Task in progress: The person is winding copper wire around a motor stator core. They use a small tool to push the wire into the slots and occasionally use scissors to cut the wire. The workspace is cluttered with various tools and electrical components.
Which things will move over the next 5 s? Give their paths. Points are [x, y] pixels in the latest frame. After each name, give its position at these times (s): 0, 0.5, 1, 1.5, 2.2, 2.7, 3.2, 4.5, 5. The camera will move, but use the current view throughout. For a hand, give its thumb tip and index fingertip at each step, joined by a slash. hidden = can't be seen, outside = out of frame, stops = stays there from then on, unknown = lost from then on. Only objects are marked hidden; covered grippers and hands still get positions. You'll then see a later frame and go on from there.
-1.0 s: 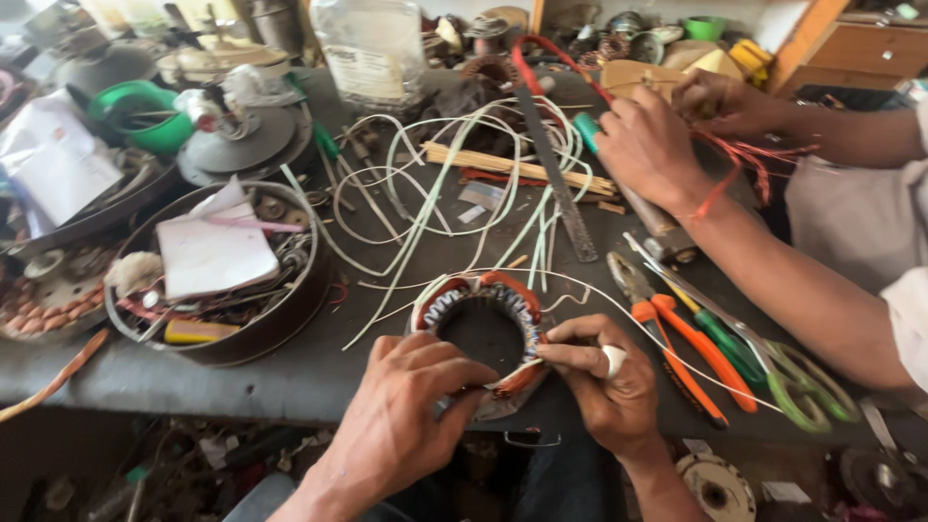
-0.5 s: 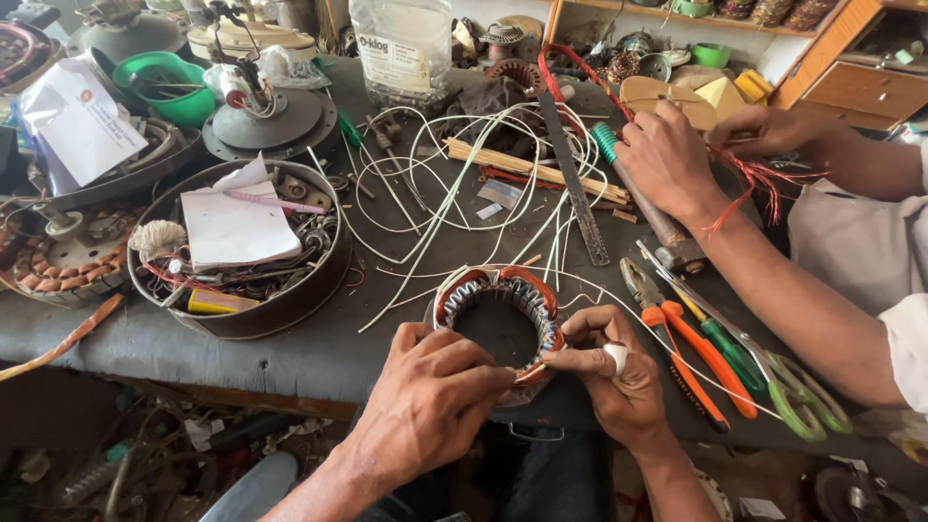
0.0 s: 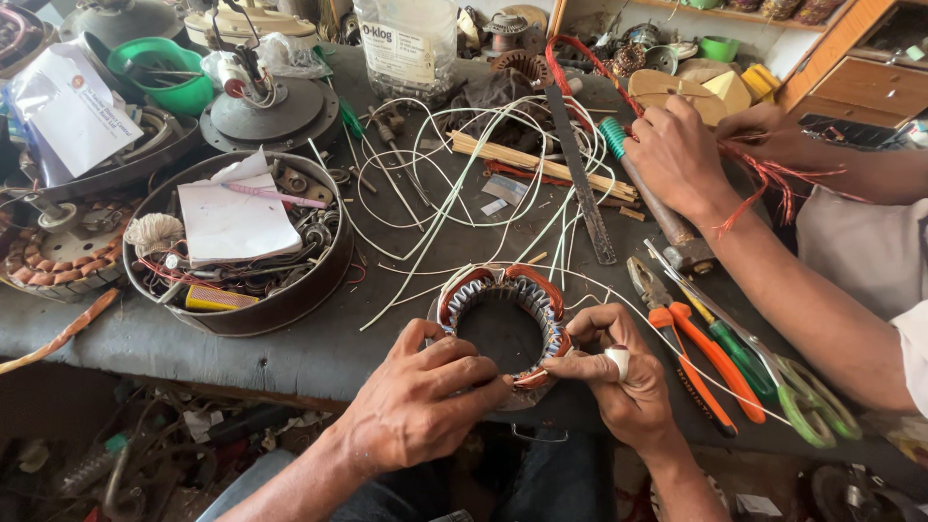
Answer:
left hand: [476, 419]/[508, 386] [490, 410]/[505, 379] [490, 411]/[495, 395] [510, 409]/[506, 394] [546, 400]/[540, 389] [549, 384]/[535, 386] [550, 384]/[536, 400] [454, 416]/[405, 231] [410, 359]/[473, 199]
right hand: [568, 368]/[553, 372] [566, 366]/[550, 369] [557, 379]/[547, 367] [552, 373]/[551, 367] [546, 380]/[553, 363] [569, 371]/[550, 350] [566, 364]/[553, 359] [658, 321]/[581, 338] [577, 412]/[543, 415]

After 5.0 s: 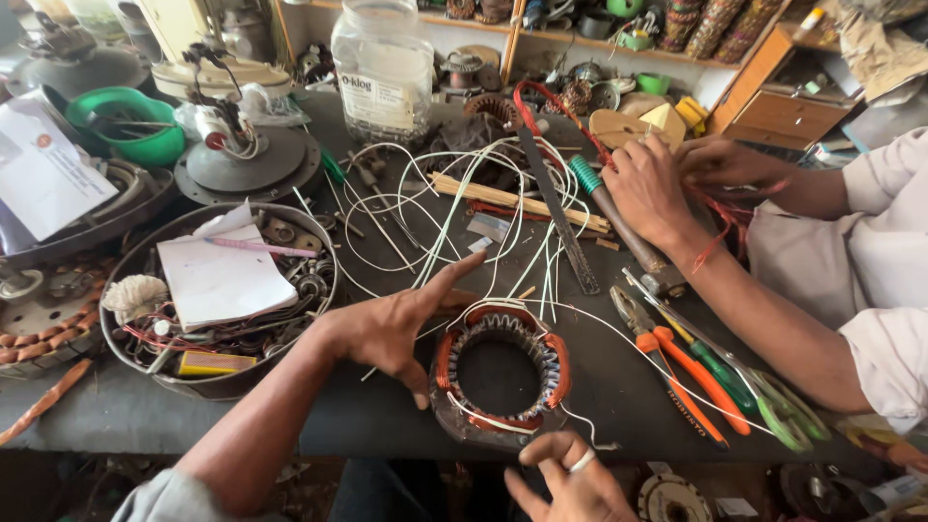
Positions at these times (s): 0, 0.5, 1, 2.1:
left hand: [426, 409]/[476, 245] [428, 440]/[423, 335] [431, 446]/[416, 340] [473, 486]/[469, 449]
right hand: [583, 441]/[548, 447] [592, 377]/[575, 336] [576, 363]/[563, 359] outside/[557, 516]

